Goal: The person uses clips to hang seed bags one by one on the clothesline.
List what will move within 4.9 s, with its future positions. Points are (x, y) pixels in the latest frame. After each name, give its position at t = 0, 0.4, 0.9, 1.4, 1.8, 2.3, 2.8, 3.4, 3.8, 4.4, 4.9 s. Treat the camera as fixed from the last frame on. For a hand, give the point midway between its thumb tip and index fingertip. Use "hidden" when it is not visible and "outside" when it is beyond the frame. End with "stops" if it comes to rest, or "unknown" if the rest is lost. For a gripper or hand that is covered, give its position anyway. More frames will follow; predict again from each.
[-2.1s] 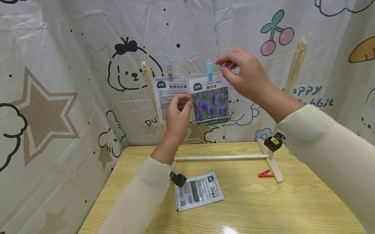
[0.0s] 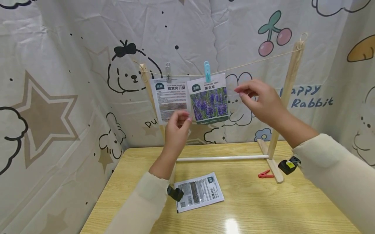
left hand: (190, 116) (190, 119) (191, 122) (190, 125) (190, 128) (191, 130) (192, 133) (191, 137) (191, 140) (194, 147) (197, 154)
right hand: (236, 93) (238, 98) (240, 103) (241, 107) (242, 111) (244, 116) (246, 122) (246, 130) (247, 134) (248, 142) (252, 149)

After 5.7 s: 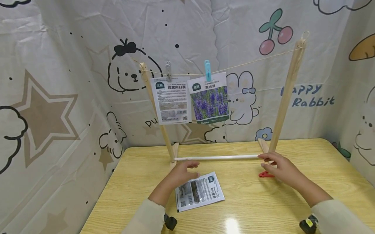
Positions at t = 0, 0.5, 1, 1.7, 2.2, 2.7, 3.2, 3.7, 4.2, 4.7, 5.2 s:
white seed packet with printed text: (199, 191) (199, 191) (199, 191) (200, 193) (201, 194) (202, 196) (202, 197) (202, 199) (205, 195) (208, 190) (210, 188)
red clothespin: (266, 174) (266, 174) (266, 173) (266, 174) (265, 173) (265, 173) (265, 173) (264, 171) (266, 170) (267, 169) (266, 167)
left hand: (199, 167) (198, 176) (196, 181) (194, 183) (194, 185) (194, 186) (193, 185) (192, 183) (194, 180) (197, 177) (198, 176)
right hand: (257, 159) (259, 166) (261, 170) (264, 172) (265, 173) (265, 172) (264, 170) (264, 170) (265, 169) stops

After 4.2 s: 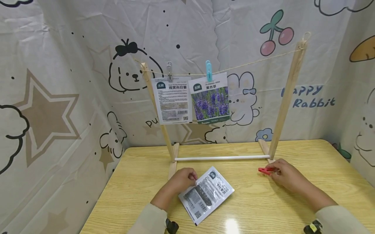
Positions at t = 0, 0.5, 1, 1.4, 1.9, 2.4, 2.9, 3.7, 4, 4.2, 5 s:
white seed packet with printed text: (206, 195) (208, 190) (210, 188) (212, 185) (213, 183) (215, 179) (215, 176) (216, 168) (217, 165) (217, 163) (219, 158)
red clothespin: (266, 170) (267, 169) (266, 167) (266, 166) (267, 164) (267, 162) (267, 161) (266, 158) (266, 156) (267, 155) (268, 152)
left hand: (195, 180) (197, 177) (198, 176) (199, 174) (199, 172) (200, 170) (200, 168) (201, 163) (202, 161) (203, 159) (204, 156)
right hand: (265, 170) (266, 169) (265, 167) (265, 166) (266, 164) (265, 163) (266, 162) (265, 158) (265, 156) (266, 155) (267, 152)

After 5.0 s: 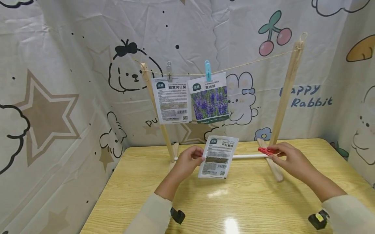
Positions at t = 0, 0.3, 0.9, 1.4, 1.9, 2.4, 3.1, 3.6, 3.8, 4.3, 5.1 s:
white seed packet with printed text: (218, 157) (218, 156) (220, 155) (222, 154) (222, 150) (223, 148) (224, 142) (227, 139) (228, 138) (230, 135) (232, 129)
red clothespin: (267, 151) (267, 150) (268, 147) (270, 144) (269, 142) (270, 141) (269, 142) (270, 141) (271, 142) (271, 140) (272, 135)
left hand: (204, 155) (204, 154) (205, 153) (207, 152) (207, 149) (208, 147) (209, 142) (212, 139) (213, 138) (214, 135) (215, 131)
right hand: (266, 151) (266, 151) (268, 148) (270, 145) (270, 142) (270, 143) (270, 143) (271, 143) (272, 143) (272, 141) (274, 136)

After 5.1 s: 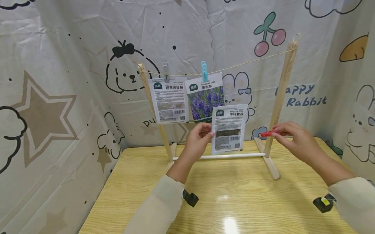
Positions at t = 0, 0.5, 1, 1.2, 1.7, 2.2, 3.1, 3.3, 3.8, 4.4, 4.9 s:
white seed packet with printed text: (229, 129) (231, 126) (231, 123) (230, 121) (233, 118) (236, 113) (239, 106) (240, 106) (242, 102) (243, 100) (244, 99)
red clothespin: (268, 134) (270, 126) (270, 118) (271, 115) (271, 105) (272, 98) (274, 87) (275, 83) (277, 67) (274, 54) (264, 51)
left hand: (212, 130) (214, 127) (214, 124) (214, 124) (216, 121) (219, 117) (221, 111) (222, 110) (223, 107) (224, 104) (225, 103)
right hand: (270, 135) (271, 128) (271, 119) (272, 115) (272, 107) (274, 100) (276, 89) (277, 85) (281, 67) (274, 49) (265, 45)

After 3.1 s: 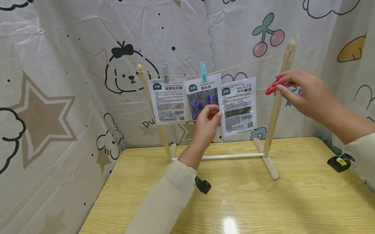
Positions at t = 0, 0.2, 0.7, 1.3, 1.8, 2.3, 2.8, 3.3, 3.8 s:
white seed packet with printed text: (238, 107) (239, 106) (241, 103) (242, 100) (243, 99) stops
red clothespin: (273, 87) (274, 83) (276, 68) (273, 55) (263, 52) (253, 53) (247, 56) (246, 62) (244, 64)
left hand: (220, 111) (221, 110) (223, 107) (224, 105) (224, 104) (225, 103) stops
right hand: (274, 90) (276, 85) (279, 68) (273, 50) (263, 45) (253, 46) (247, 49) (245, 54) (243, 58)

